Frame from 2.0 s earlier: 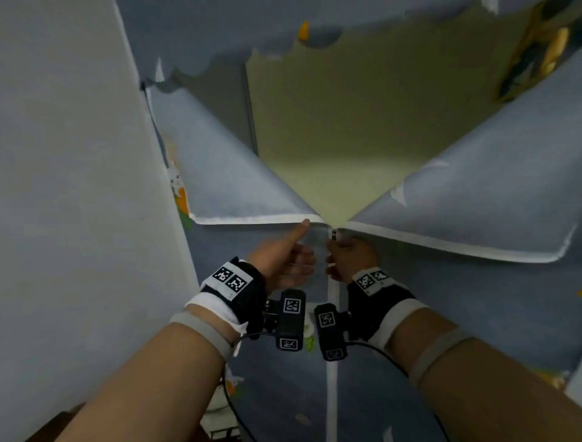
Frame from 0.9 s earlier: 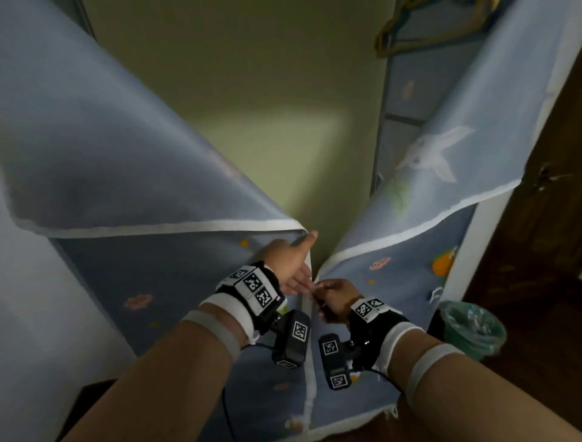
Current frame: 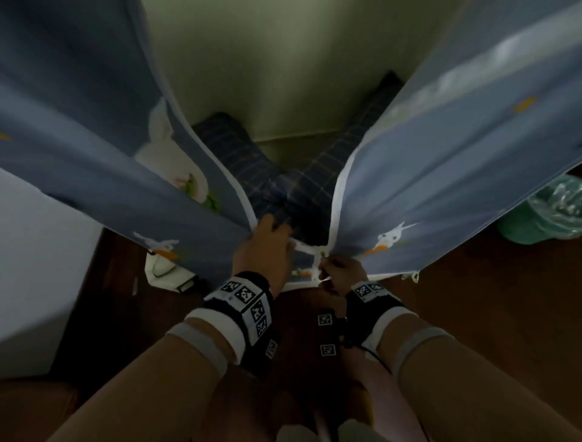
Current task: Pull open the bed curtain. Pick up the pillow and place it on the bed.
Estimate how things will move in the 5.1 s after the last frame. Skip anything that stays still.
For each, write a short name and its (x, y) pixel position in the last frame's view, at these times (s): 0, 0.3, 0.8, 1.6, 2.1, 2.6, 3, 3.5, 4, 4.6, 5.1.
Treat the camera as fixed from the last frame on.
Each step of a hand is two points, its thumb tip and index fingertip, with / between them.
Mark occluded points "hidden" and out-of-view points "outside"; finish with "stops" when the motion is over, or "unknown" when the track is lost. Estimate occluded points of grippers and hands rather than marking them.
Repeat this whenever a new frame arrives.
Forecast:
blue rabbit-print curtain flap: (109, 137) (144, 190) (137, 213) (125, 163) stops
blue rabbit-print curtain flap: (455, 155) (432, 183) (424, 215) outside outside stops
blue plaid pillow: (327, 169) (327, 169) (327, 169) (327, 169) (366, 146) (363, 144) (386, 71) outside hidden hidden hidden
left hand: (290, 241)/(286, 237) (292, 265)/(292, 258) (249, 273)/(247, 266) (348, 184)/(355, 181) (332, 163)/(302, 150) (331, 154)/(323, 159) (330, 81)/(327, 97) (133, 150)/(138, 138) unknown
right hand: (322, 259)/(322, 272) (320, 277)/(317, 281) (316, 285)/(319, 291) (486, 183)/(512, 161) (373, 226)/(394, 237) (364, 202)/(373, 225) (433, 145)/(424, 187) (466, 202)/(446, 168) unknown

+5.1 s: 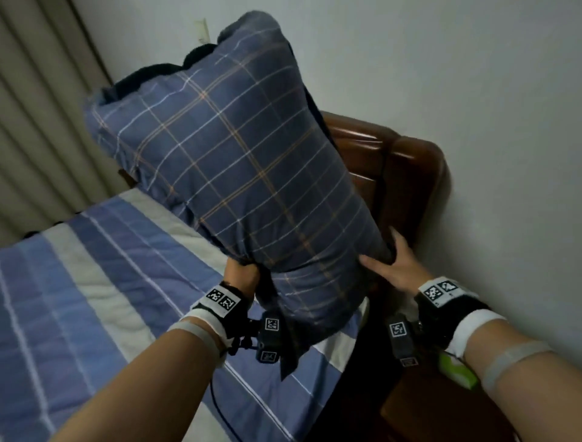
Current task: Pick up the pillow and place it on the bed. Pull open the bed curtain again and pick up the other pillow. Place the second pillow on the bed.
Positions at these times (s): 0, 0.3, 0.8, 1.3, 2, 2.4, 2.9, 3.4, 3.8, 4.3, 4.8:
blue plaid pillow: (250, 182) (221, 190) (260, 243) (273, 248) hidden hidden hidden hidden hidden hidden hidden
right hand: (357, 259)/(389, 229) (315, 258)/(316, 239) (303, 246)/(309, 241) (315, 247)/(323, 244) outside unknown

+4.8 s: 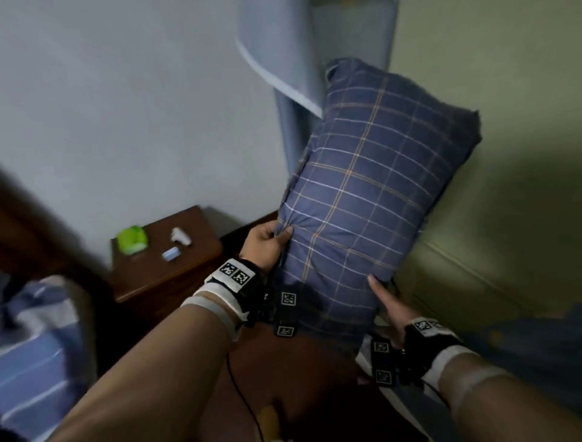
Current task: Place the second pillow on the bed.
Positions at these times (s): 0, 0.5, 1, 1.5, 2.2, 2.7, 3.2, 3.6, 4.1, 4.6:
blue plaid pillow: (364, 196) outside hidden hidden hidden hidden hidden hidden hidden hidden
left hand: (290, 230)/(295, 235) outside unknown
right hand: (364, 273)/(374, 277) outside unknown

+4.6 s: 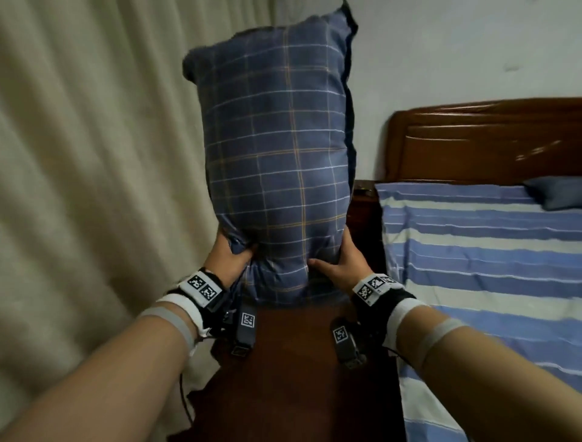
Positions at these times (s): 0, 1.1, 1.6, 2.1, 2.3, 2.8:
blue plaid pillow: (277, 159) (364, 132) (404, 150) (427, 152) (436, 156) (437, 175)
left hand: (259, 243)/(242, 217) (348, 152)/(345, 149) (386, 155)/(391, 150) (411, 152)/(419, 148) (419, 155)/(428, 151) (422, 170)/(427, 169)
right hand: (308, 261)/(329, 222) (368, 157)/(383, 145) (399, 164)/(415, 160) (415, 158)/(432, 161) (421, 162)/(436, 165) (424, 178)/(434, 182)

